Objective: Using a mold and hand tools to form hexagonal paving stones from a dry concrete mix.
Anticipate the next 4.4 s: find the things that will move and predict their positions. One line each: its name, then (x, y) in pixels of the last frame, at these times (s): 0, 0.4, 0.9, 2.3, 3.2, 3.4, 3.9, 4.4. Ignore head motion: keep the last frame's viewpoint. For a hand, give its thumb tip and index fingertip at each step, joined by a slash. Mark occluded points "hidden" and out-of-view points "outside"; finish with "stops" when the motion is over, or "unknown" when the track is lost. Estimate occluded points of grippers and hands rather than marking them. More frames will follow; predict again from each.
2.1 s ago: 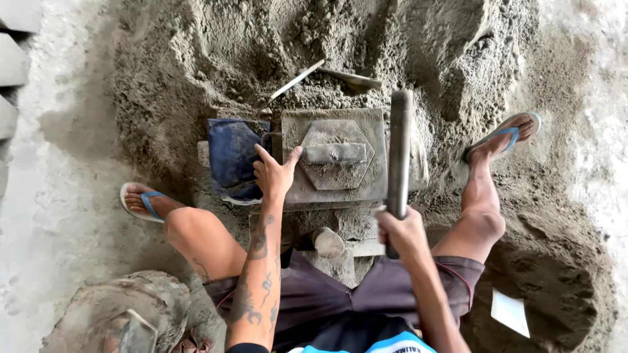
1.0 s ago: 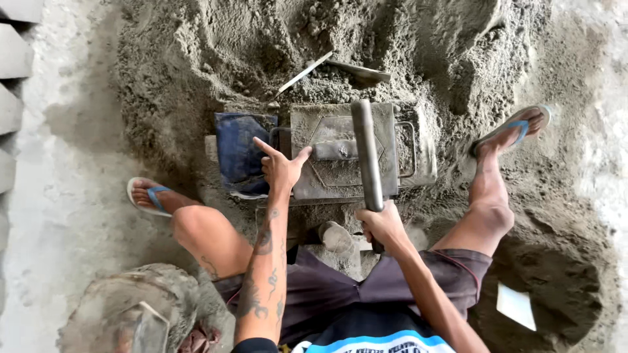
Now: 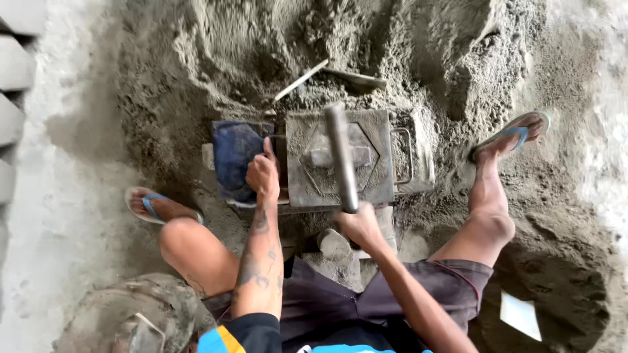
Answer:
metal rod: (344, 172) (355, 184) (431, 168) (429, 155) stops
square steel mold with hexagonal cavity: (339, 159) (339, 157) (340, 153) (345, 237) (337, 227) (332, 237) stops
hexagonal press plate with thick gray handle: (339, 157) (339, 157) (339, 157) (345, 242) (346, 242) (346, 242) (340, 239) (311, 212)
left hand: (266, 140)/(269, 159) (267, 140)/(266, 157) (303, 150)/(260, 140) (273, 221)/(279, 247) (286, 220)/(283, 235) (307, 216)/(305, 215) (347, 260)/(343, 237) (319, 226)/(313, 203)
right hand: (340, 212)/(344, 220) (351, 221)/(356, 226) (422, 188)/(425, 194) (399, 207)/(397, 212) (376, 219)/(386, 222) (375, 212)/(377, 213) (355, 263)/(349, 235) (329, 227)/(318, 203)

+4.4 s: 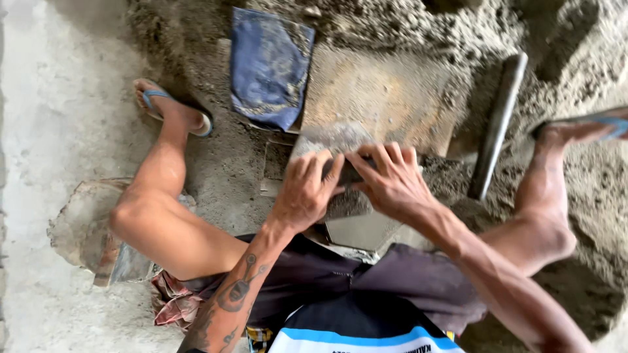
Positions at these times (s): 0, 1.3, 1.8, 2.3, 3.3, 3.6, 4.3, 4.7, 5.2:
hexagonal press plate with thick gray handle: (339, 165) (271, 62) (271, 62) (271, 62) hidden hidden hidden hidden hidden
fresh hexagonal paving stone: (361, 226) (361, 226) (372, 213) (247, 133) hidden hidden hidden hidden hidden
left hand: (345, 184)/(344, 155) (276, 175)/(297, 181) (315, 158)/(353, 167) (200, 116)/(245, 116) unknown
right hand: (355, 187)/(351, 155) (431, 168)/(431, 162) (386, 224)/(363, 220) (362, 81)/(322, 112) unknown

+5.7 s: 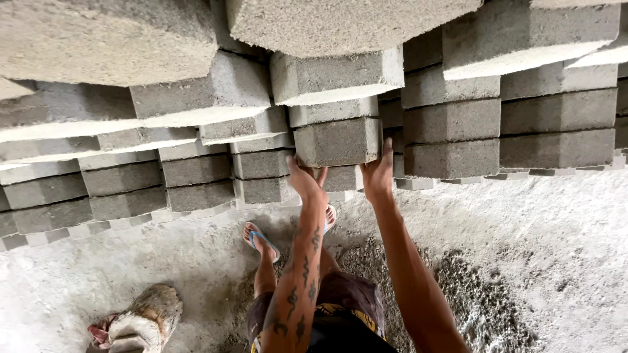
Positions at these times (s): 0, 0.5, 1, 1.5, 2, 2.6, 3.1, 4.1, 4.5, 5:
thin hexagonal base plate: hidden (340, 165) (340, 162) (343, 162) (328, 255) (227, 351) outside outside stops
left hand: (290, 156)/(297, 157) (312, 156)/(296, 161) (323, 148)/(292, 159) (325, 157)/(295, 161) (291, 244)/(292, 236) (200, 345)/(215, 325) outside outside outside outside
right hand: (390, 144)/(373, 137) (391, 148)/(367, 147) (390, 145)/(365, 144) (394, 146)/(370, 146) (365, 241)/(357, 241) outside outside outside outside outside

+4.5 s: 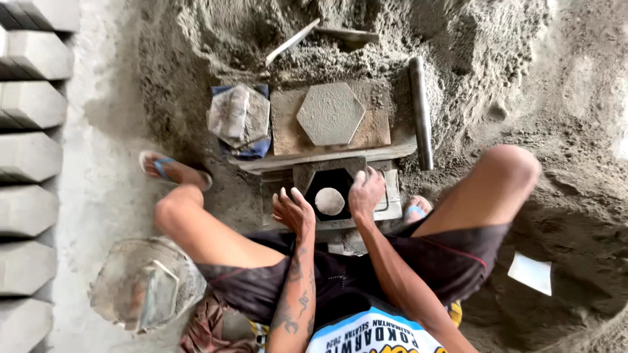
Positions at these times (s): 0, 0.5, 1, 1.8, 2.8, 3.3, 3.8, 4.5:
square steel mold with hexagonal cavity: (331, 191) (336, 198) (334, 209) (331, 113) stops
pale flat scraper board: (292, 41) (292, 41) (292, 41) (292, 41) outside outside (293, 48) (302, 23)
darker flat scraper board: (347, 35) (347, 35) (347, 35) (347, 35) outside outside (359, 66) outside
left hand: (294, 190)/(281, 189) (290, 192)/(282, 201) (270, 178)/(277, 198) (263, 89)/(270, 113) outside (271, 1)/(271, 6) (301, 58)/(301, 67) (302, 75)/(291, 43)
right hand: (361, 172)/(369, 167) (387, 182)/(394, 184) (380, 195)/(387, 190) (401, 74)/(395, 94) outside outside (359, 81)/(359, 76) (370, 50)/(377, 18)

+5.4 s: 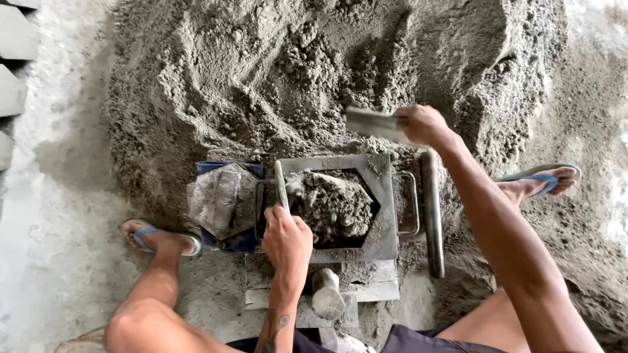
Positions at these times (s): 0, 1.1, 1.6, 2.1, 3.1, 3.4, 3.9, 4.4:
pale flat scraper board: (282, 191) (297, 156) (283, 188) (309, 171) (296, 87) (300, 117) (293, 115) (293, 115)
darker flat scraper board: (378, 124) (366, 142) (323, 190) (387, 190) (365, 97) (344, 117) (357, 114) (357, 114)
left hand: (290, 219)/(285, 215) (301, 187)/(294, 175) (294, 203)/(284, 198) (309, 192)/(306, 181) (280, 108)/(282, 93) (296, 130)/(298, 121) (147, 172)/(154, 151) outside
right hand: (397, 130)/(392, 125) (385, 172)/(377, 161) (360, 192)/(346, 185) (413, 223)/(404, 220) (392, 103)/(389, 107) (366, 123)/(362, 121) (221, 150)/(208, 129) outside

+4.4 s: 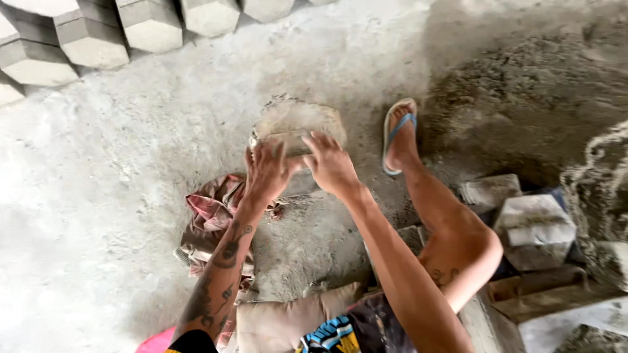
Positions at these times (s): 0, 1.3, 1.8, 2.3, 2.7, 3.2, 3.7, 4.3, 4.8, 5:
hexagonal tamper plate with rusty handle: (292, 157) outside outside outside outside outside outside outside outside outside
left hand: (300, 166)/(287, 143) outside outside outside outside outside outside outside outside outside
right hand: (306, 154)/(301, 137) outside outside outside outside outside outside outside outside outside

